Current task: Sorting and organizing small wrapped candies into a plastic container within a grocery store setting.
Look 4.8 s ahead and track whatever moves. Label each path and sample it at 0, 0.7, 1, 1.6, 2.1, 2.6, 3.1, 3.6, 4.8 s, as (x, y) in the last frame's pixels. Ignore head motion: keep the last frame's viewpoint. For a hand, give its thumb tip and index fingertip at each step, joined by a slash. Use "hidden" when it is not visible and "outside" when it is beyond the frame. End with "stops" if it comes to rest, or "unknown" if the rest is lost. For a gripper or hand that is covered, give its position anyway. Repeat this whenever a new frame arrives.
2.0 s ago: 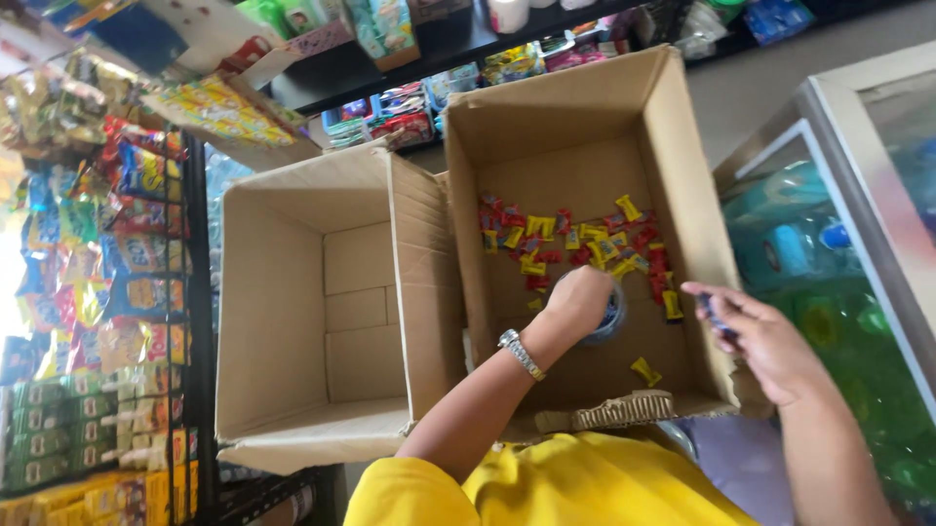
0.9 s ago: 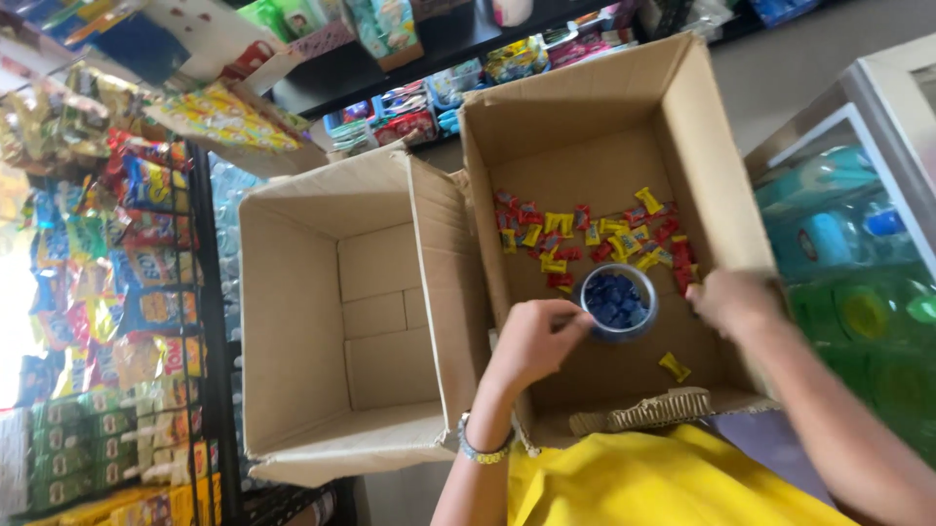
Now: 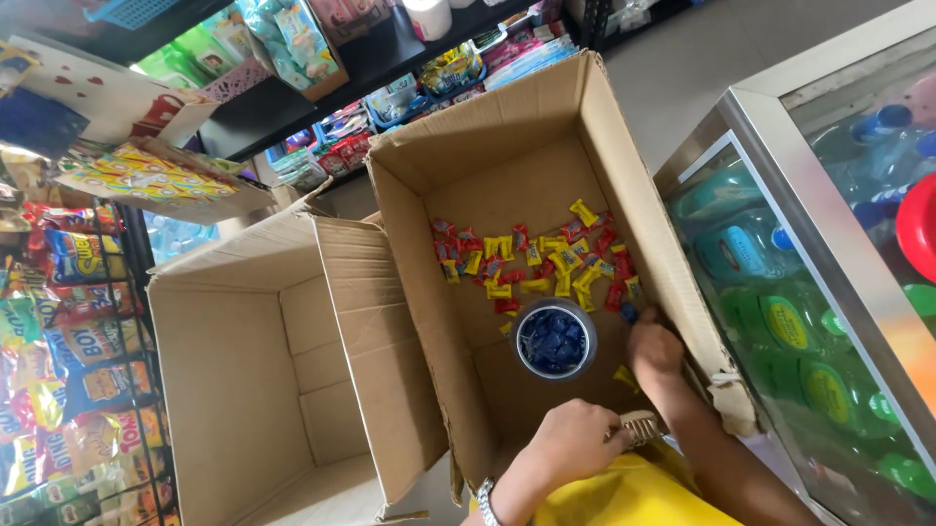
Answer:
blue wrapped candy: (629, 313) (594, 323) (546, 352) hidden hidden hidden hidden hidden hidden
handful of yellow wrapped candies: hidden hidden hidden hidden hidden (593, 263) (612, 268) hidden hidden
left hand: (630, 436)/(616, 436) (531, 360)/(540, 368) (525, 347)/(538, 350) (495, 265)/(494, 231) (528, 248)/(533, 237) (525, 257)/(523, 250) (501, 260)/(503, 270) (504, 291)/(473, 287) (487, 315)/(489, 314)
right hand: (637, 320)/(650, 321) (608, 317)/(601, 318) (561, 348)/(567, 342) (568, 265)/(567, 237) (558, 267)/(548, 245) (582, 272)/(582, 259) (628, 232)/(604, 259) (523, 262)/(539, 253) (534, 270)/(536, 251)

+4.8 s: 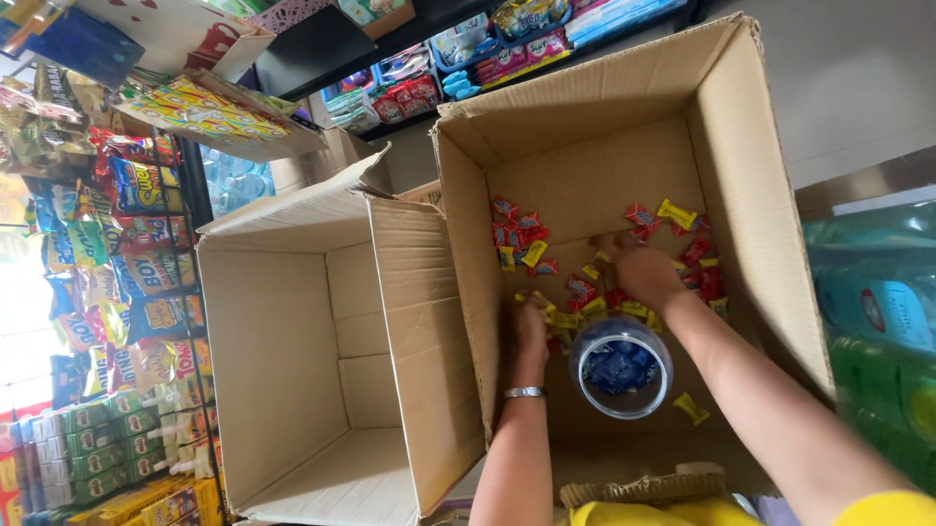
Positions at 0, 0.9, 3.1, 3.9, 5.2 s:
handful of yellow wrapped candies: hidden (759, 334) (719, 346) (774, 410) (661, 350)
small bunch of yellow wrapped candies: (535, 302) (638, 444) hidden hidden (571, 395)
left hand: (538, 301)/(539, 300) (640, 453)/(644, 437) unknown
right hand: (603, 265)/(607, 243) (750, 316)/(731, 335) (699, 342)/(674, 342) (789, 404)/(730, 393) (650, 386)/(635, 360)

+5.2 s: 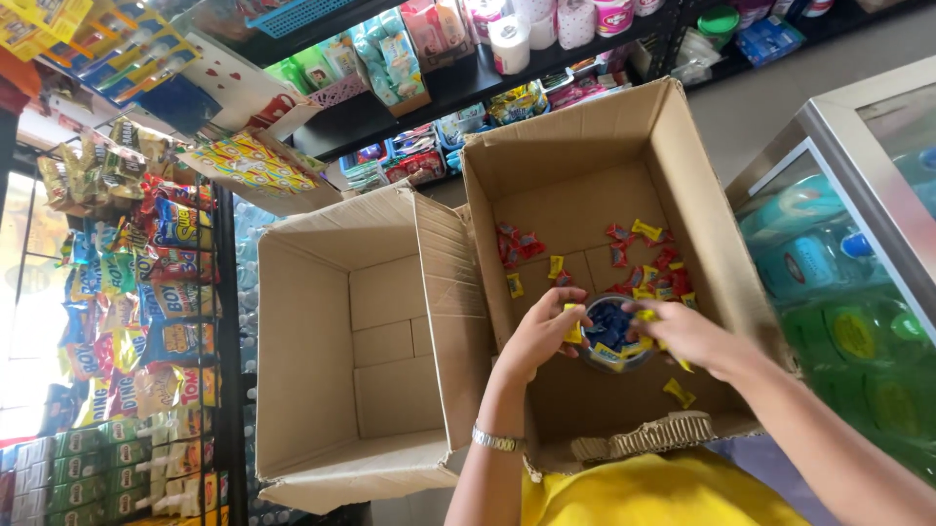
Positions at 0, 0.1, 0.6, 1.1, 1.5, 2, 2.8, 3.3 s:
handful of yellow wrapped candies: (646, 321) (628, 315) (650, 353) (704, 306) (660, 314) (623, 293) (609, 335) (609, 335)
small bunch of yellow wrapped candies: (573, 324) (567, 330) (524, 345) (612, 310) hidden hidden hidden hidden
left hand: (582, 307)/(584, 297) (570, 315)/(577, 303) (525, 331)/(533, 320) (601, 315)/(608, 303) (613, 314)/(616, 311) (528, 309)/(530, 299) (547, 312)/(549, 306) (560, 333)/(569, 301)
right hand: (637, 324)/(624, 313) (622, 325)/(617, 303) (610, 343)/(590, 340) (691, 301)/(676, 307) (666, 319)/(667, 316) (595, 294)/(599, 297) (649, 248)/(609, 290) (677, 389)/(680, 390)

